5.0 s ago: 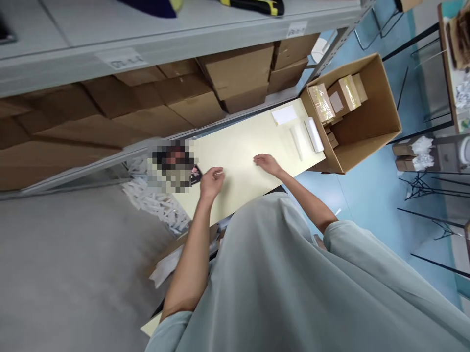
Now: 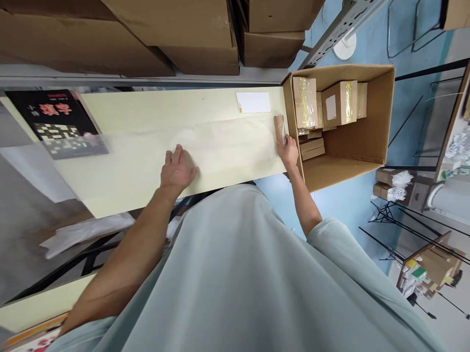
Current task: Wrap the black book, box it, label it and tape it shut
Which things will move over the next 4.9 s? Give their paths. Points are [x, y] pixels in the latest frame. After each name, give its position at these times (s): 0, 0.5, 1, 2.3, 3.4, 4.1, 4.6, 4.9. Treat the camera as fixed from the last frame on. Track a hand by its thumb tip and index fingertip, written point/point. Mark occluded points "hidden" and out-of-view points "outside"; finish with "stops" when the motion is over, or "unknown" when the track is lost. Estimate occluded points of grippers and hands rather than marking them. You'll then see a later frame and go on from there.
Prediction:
roll of white foam wrap: [280, 131] [282, 132] [283, 132] [227, 147] [181, 155] [279, 140] [283, 138] [284, 134]
left hand: [197, 167]/[183, 151] [194, 168]/[183, 151] [195, 168]/[183, 151] [187, 171]/[180, 154] [182, 181]/[180, 165] [204, 173]/[205, 157] [185, 181]/[181, 162] [170, 185]/[172, 166]
right hand: [279, 142]/[285, 135] [282, 143]/[287, 137] [285, 142]/[288, 135] [235, 147]/[242, 140] [182, 162]/[197, 160] [279, 150]/[284, 149] [284, 148]/[288, 142] [277, 147]/[282, 140]

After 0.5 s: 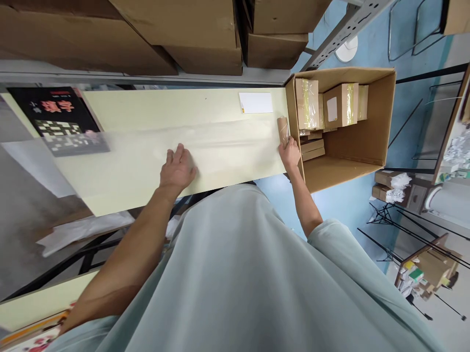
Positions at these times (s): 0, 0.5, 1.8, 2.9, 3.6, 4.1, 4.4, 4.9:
roll of white foam wrap: [283, 133] [285, 133] [229, 147] [182, 155] [281, 141] [285, 139] [286, 135] [280, 144]
left hand: [196, 167]/[185, 150] [197, 168]/[185, 150] [188, 170]/[182, 153] [183, 180]/[181, 164] [206, 173]/[206, 157] [187, 181]/[183, 161] [171, 184]/[174, 165] [50, 144]/[48, 141]
right hand: [283, 144]/[289, 138] [287, 143]/[289, 136] [238, 147]/[244, 140] [184, 161]/[199, 159] [281, 151]/[286, 150] [286, 149]/[290, 143] [279, 148]/[283, 141] [77, 154]/[81, 146]

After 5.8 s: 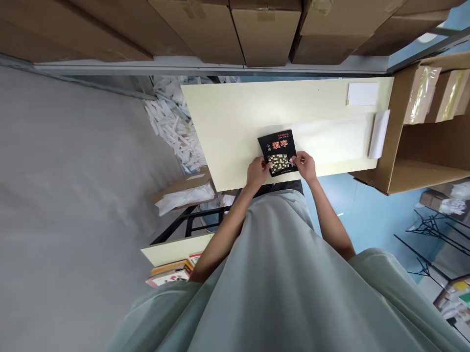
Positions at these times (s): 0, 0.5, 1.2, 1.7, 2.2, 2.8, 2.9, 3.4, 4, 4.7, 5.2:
black book: [279, 153] [278, 149] [294, 150] [317, 147] [312, 146] [362, 143] [362, 143] [362, 143] [323, 140] [314, 142] [313, 143]
yellow and black utility knife: hidden hidden hidden hidden hidden outside outside outside [340, 141] [334, 129] [335, 150]
left hand: [270, 163]/[269, 165] [261, 156]/[258, 151] [286, 156]/[286, 160] [317, 147]/[317, 150] [318, 145]/[318, 146] outside outside [337, 115]/[337, 113] [321, 138]/[322, 127] [320, 137]/[322, 128] [325, 136]/[322, 127]
right hand: [293, 155]/[293, 157] [291, 154]/[290, 154] [278, 172]/[281, 164] [319, 162]/[318, 151] [321, 159]/[319, 161] outside outside [442, 16]/outside [334, 149]/[336, 140] [330, 140]/[327, 128] [332, 161]/[329, 150]

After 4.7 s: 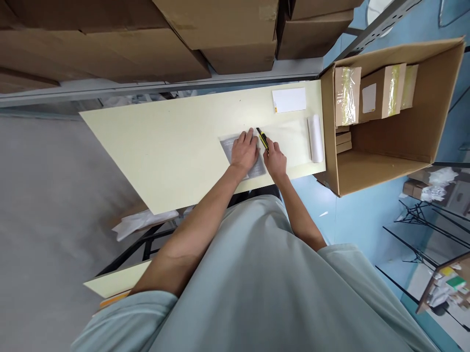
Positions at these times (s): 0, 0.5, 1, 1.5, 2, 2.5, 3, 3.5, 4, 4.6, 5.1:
black book: [243, 157] [244, 158] [246, 159] [236, 171] [236, 171] [244, 157] [241, 156] [178, 181] [148, 201] [167, 213] [203, 198]
yellow and black utility knife: [264, 141] [273, 161] [286, 190] hidden outside hidden hidden outside stops
right hand: [267, 150]/[264, 138] [277, 171]/[274, 160] [287, 197]/[287, 186] outside outside [264, 161]/[269, 153] [264, 154]/[270, 152] [221, 172]/[227, 170] [187, 181]/[203, 178] [205, 184]/[203, 180] [225, 180]/[223, 179]

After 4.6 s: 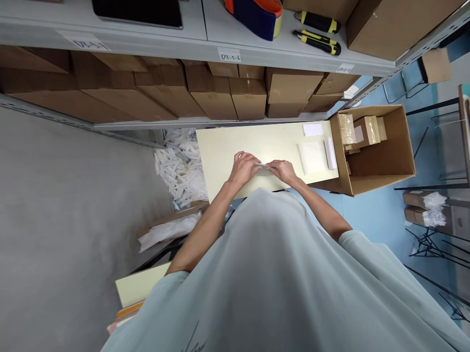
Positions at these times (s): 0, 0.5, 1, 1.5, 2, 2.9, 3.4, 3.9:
black book: [262, 167] [273, 167] [271, 165] [269, 166] [267, 165] [253, 145] [213, 150] [213, 150]
left hand: [261, 167]/[263, 162] [268, 170]/[270, 171] [264, 169]/[266, 170] [264, 168]/[265, 169] [262, 169]/[267, 168] [245, 153]/[242, 152] [208, 157]/[205, 154] [206, 159]/[204, 152]
right hand: [267, 168]/[263, 167] [276, 169]/[272, 170] [275, 166]/[270, 164] [277, 167]/[270, 169] [276, 166]/[272, 169] [265, 149]/[264, 156] [225, 150]/[230, 154] [229, 154]/[230, 154]

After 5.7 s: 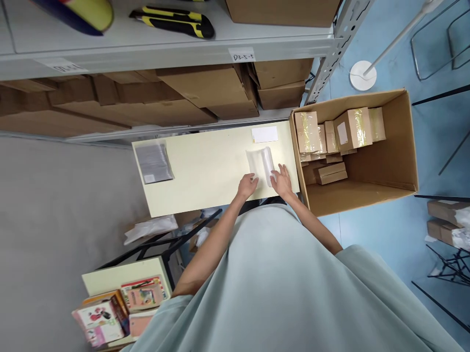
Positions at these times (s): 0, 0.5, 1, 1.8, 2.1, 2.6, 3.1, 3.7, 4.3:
roll of white foam wrap: [269, 166] [265, 165] [283, 159] [254, 160] stops
left hand: [257, 178]/[255, 175] [266, 178]/[267, 173] [285, 172]/[288, 168] [139, 284]/[152, 280] outside outside outside outside outside
right hand: [272, 176]/[272, 170] [266, 179]/[264, 171] [285, 174]/[283, 166] [170, 246]/[168, 237] outside outside outside outside outside

